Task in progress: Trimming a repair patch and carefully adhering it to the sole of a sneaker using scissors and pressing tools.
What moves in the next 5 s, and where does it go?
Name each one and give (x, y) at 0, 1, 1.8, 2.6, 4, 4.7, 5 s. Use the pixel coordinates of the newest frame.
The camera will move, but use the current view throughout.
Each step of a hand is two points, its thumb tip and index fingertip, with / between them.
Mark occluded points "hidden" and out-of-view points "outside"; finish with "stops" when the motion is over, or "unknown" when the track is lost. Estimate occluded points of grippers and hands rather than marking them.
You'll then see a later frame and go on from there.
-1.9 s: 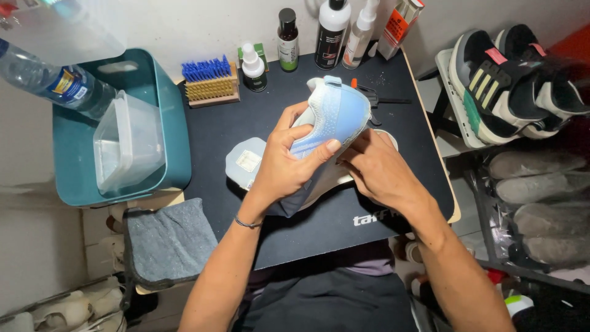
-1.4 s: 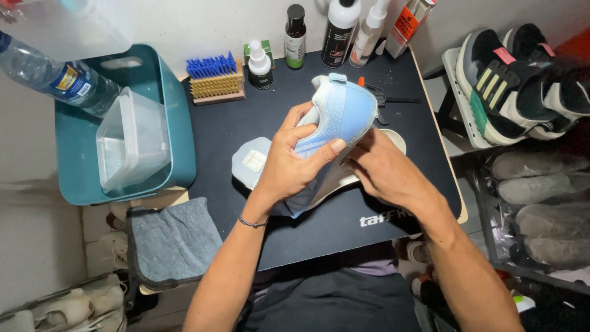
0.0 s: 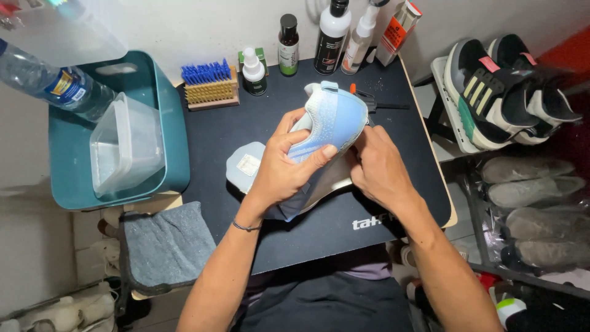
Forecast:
light blue sneaker with loose white sole: (319, 146) (321, 146) (317, 175) (314, 186) stops
red-handled wire brush: (7, 13) (7, 13) (7, 13) (7, 13) outside (108, 41) (282, 73)
small white and pink scrap: hidden (391, 128) (326, 105) (293, 111) stops
left hand: (333, 152)/(324, 151) (338, 154)/(323, 153) (356, 203)/(348, 169) (209, 125)/(214, 130) unknown
right hand: (354, 153)/(354, 153) (399, 131)/(399, 134) (331, 109)/(327, 106) (295, 96)/(291, 97) outside (88, 60)/outside (301, 85)/(290, 81)

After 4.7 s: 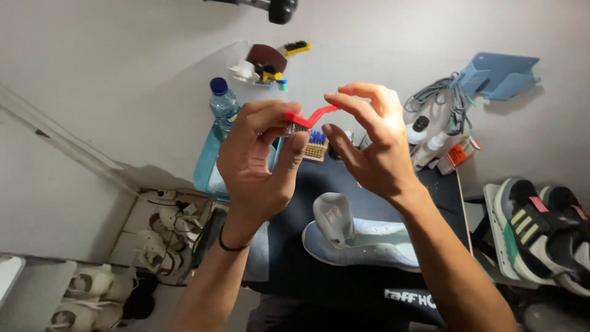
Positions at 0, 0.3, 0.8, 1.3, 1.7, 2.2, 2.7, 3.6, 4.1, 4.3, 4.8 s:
light blue sneaker with loose white sole: (364, 242) (364, 242) (384, 239) (376, 239) (368, 227) (364, 226) stops
red-handled wire brush: (316, 115) (378, 155) (453, 192) (462, 225) (441, 222) (380, 249) (406, 246) (422, 247) (419, 254) (414, 251) (401, 240)
left hand: (300, 137)/(294, 110) (359, 149)/(361, 136) (435, 247)/(428, 227) (444, 267)/(428, 253) (406, 235)/(408, 222) (400, 229)/(397, 200) (394, 227)/(389, 197) (400, 227)/(393, 194) (398, 227)/(391, 194) (398, 227)/(394, 194) (398, 227)/(398, 204)
right hand: (326, 126)/(327, 100) (396, 165)/(391, 161) (474, 213)/(466, 207) (473, 249)/(459, 245) (454, 246)/(448, 241) (394, 262)/(388, 262) (419, 266)/(411, 255) (438, 265)/(433, 256) (429, 263)/(430, 254) (432, 258)/(428, 254) (389, 230)/(406, 238)

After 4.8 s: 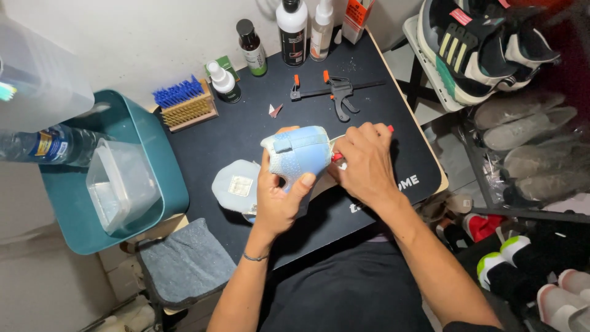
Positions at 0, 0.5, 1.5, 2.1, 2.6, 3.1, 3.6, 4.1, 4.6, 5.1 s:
red-handled wire brush: (341, 155) (357, 146) (357, 148) (360, 154) (365, 156) (364, 153) (351, 152) (370, 138) (354, 156) (357, 153)
left hand: (318, 175)/(308, 141) (319, 173)/(306, 138) (317, 169)/(293, 124) (318, 168)/(295, 125) (322, 168)/(306, 131) (324, 171)/(316, 143) (325, 170)/(317, 143) (321, 172)/(315, 145) (324, 170)/(316, 142) (321, 172)/(313, 141)
right hand: (322, 158)/(342, 158) (342, 141)/(366, 148) (341, 146)/(360, 148) (325, 166)/(340, 170) (358, 147)/(382, 156) (359, 145)/(379, 153) (339, 151)/(350, 155) (364, 129)/(382, 139) (337, 150)/(349, 158) (342, 148)/(357, 155)

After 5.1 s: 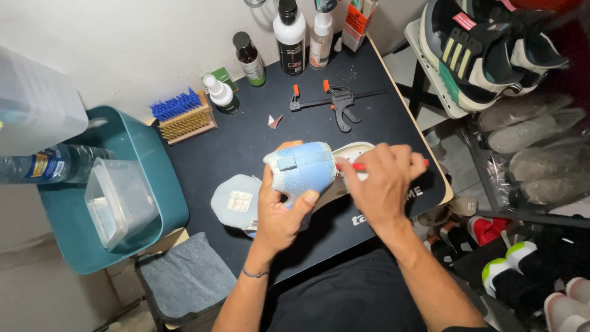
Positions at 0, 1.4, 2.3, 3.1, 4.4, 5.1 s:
red-handled wire brush: (360, 167) (374, 150) (354, 169) (348, 169) (362, 173) (343, 176)
right hand: (344, 161)/(360, 169) (362, 144)/(384, 151) (343, 169)/(355, 171) (332, 171)/(346, 172) (353, 171)/(374, 172) (329, 178)/(346, 179)

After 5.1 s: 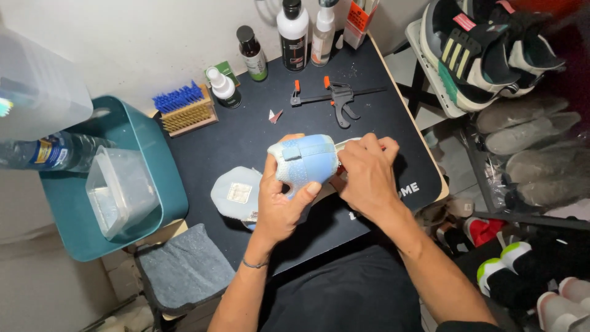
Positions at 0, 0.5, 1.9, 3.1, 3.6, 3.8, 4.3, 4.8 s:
red-handled wire brush: (342, 170) (362, 161) (374, 159) (370, 168) (345, 170) (371, 154) (356, 163) (339, 170)
right hand: (328, 172)/(344, 173) (344, 159)/(363, 163) (346, 159)/(377, 161) (347, 170)/(374, 169) (318, 176)/(343, 176) (352, 156)/(377, 159) (341, 161)/(356, 167) (322, 174)/(340, 173)

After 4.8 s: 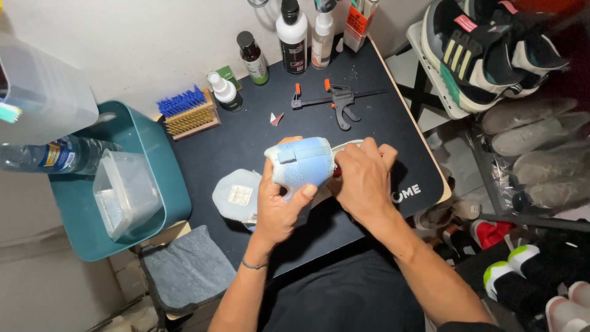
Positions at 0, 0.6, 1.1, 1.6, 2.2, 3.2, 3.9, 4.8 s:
red-handled wire brush: (338, 172) (366, 165) (358, 115) (302, 127) (318, 127) stops
left hand: (322, 185)/(316, 160) (321, 186)/(315, 158) (319, 186)/(312, 157) (319, 188)/(311, 177) (330, 185)/(324, 173) stops
right hand: (323, 175)/(341, 175) (354, 165)/(382, 168) (374, 122)/(367, 117) (313, 130)/(308, 128) (343, 172)/(342, 169) (375, 135)/(378, 138) (364, 165)/(355, 161) (363, 166)/(360, 161)

